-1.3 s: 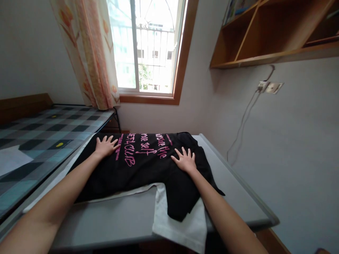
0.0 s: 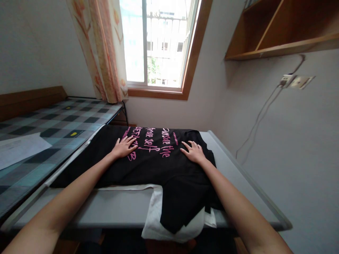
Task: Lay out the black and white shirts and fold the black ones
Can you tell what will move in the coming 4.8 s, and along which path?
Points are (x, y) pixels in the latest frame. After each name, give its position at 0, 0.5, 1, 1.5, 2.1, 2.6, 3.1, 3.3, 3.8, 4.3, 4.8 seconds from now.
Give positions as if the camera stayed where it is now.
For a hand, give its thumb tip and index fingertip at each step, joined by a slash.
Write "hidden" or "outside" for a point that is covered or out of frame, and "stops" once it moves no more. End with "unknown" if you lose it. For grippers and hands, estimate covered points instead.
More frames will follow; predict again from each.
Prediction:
plain black shirt: (215, 203) (213, 193) stops
left hand: (137, 146)/(136, 138) (138, 143)/(137, 137) (135, 143)/(133, 139) (135, 143)/(132, 139) (135, 143)/(132, 139) (135, 143)/(133, 139) (135, 142)/(133, 139) (134, 141)/(133, 139) (134, 142)/(133, 138) (147, 148)/(149, 143) (148, 151)/(149, 145)
right hand: (181, 149)/(182, 142) (183, 146)/(184, 140) (187, 148)/(187, 146) (187, 148)/(186, 146) (188, 148)/(187, 146) (189, 149)/(187, 146) (187, 149)/(186, 145) (186, 148)/(186, 144) (202, 142)/(199, 143) (198, 146)/(197, 146) (197, 148)/(198, 145)

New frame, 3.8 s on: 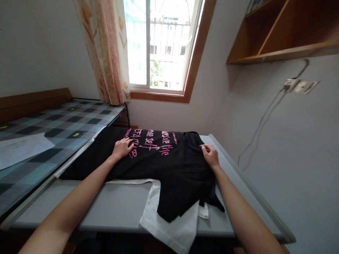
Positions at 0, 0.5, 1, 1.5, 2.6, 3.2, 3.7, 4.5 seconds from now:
left hand: (134, 144)/(133, 140) (146, 151)/(149, 145) (147, 154)/(149, 148) (143, 149)/(142, 142) (140, 149)/(139, 142) stops
right hand: (202, 146)/(199, 146) (198, 150)/(196, 149) (197, 151)/(198, 148) (202, 150)/(204, 148) (203, 150)/(204, 149) (202, 151)/(202, 147) (203, 158)/(196, 151) (185, 157)/(187, 162)

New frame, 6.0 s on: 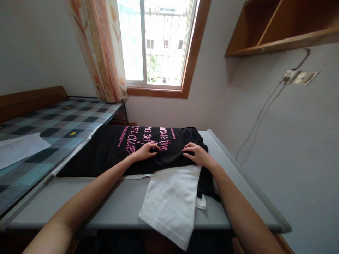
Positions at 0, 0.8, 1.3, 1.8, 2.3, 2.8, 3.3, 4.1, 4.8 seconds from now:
left hand: (157, 153)/(161, 151) (155, 144)/(156, 140) (153, 148)/(158, 140) (165, 158)/(168, 154) (162, 155)/(165, 150) (159, 152)/(159, 146) (158, 152)/(160, 148) (162, 156)/(165, 152) (154, 156)/(157, 148)
right hand: (184, 153)/(182, 151) (194, 153)/(199, 156) (193, 152)/(196, 155) (183, 148)/(181, 143) (185, 147)/(180, 141) (190, 148)/(191, 147) (196, 155)/(196, 153) (186, 154)/(191, 158) (188, 148)/(191, 152)

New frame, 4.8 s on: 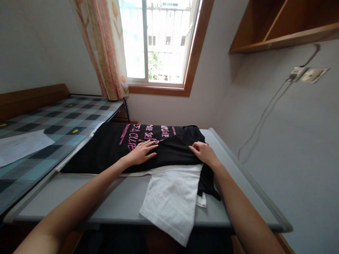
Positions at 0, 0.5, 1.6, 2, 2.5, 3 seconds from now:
black T-shirt with pink lettering: (148, 144) (148, 144) (149, 144) (148, 145) (148, 145) (148, 152)
white T-shirt: (167, 192) (167, 192) (167, 192) (167, 192) (167, 192) (169, 201)
plain black shirt: (208, 183) (208, 183) (208, 183) (208, 183) (208, 183) (216, 207)
left hand: (156, 154)/(158, 146) (141, 153)/(142, 143) (141, 152)/(141, 143) (141, 152)/(142, 143) (140, 150)/(137, 140) (138, 158)/(136, 146)
right hand: (189, 147)/(192, 151) (176, 158)/(176, 147) (176, 157)/(176, 147) (176, 156)/(176, 147) (175, 157)/(177, 146) (179, 166)/(179, 154)

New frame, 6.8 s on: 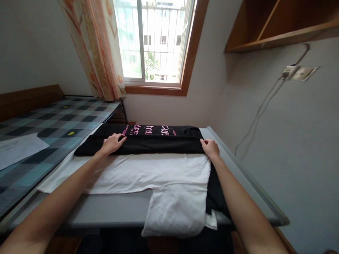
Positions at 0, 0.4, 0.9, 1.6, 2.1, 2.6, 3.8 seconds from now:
left hand: (125, 138)/(123, 137) (127, 141)/(124, 136) (104, 139)/(106, 135) (94, 135)/(93, 134) (135, 141)/(134, 137) (127, 144)/(126, 137) (119, 142)/(114, 136)
right hand: (201, 140)/(201, 145) (201, 141)/(202, 144) (204, 138)/(203, 140) (198, 137)/(199, 137) (171, 144)/(171, 137) (180, 145)/(179, 139) (187, 143)/(189, 138)

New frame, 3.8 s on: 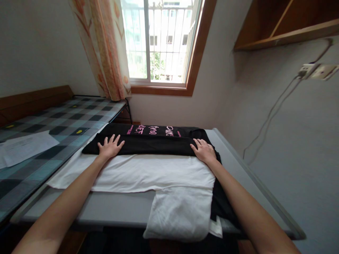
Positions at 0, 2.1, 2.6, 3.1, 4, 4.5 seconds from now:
black T-shirt with pink lettering: (151, 140) (149, 149) stops
white T-shirt: (155, 177) (148, 201) stops
plain black shirt: (221, 202) (234, 238) stops
left hand: (124, 142)/(119, 135) (85, 147)/(84, 152) (83, 151)/(81, 155) (83, 155)/(79, 158) (143, 146)/(140, 147) (141, 145)/(140, 143)
right hand: (191, 145)/(194, 139) (195, 147)/(199, 151) (196, 147)/(200, 151) (195, 148)/(200, 151) (184, 153)/(181, 149) (193, 149)/(192, 143)

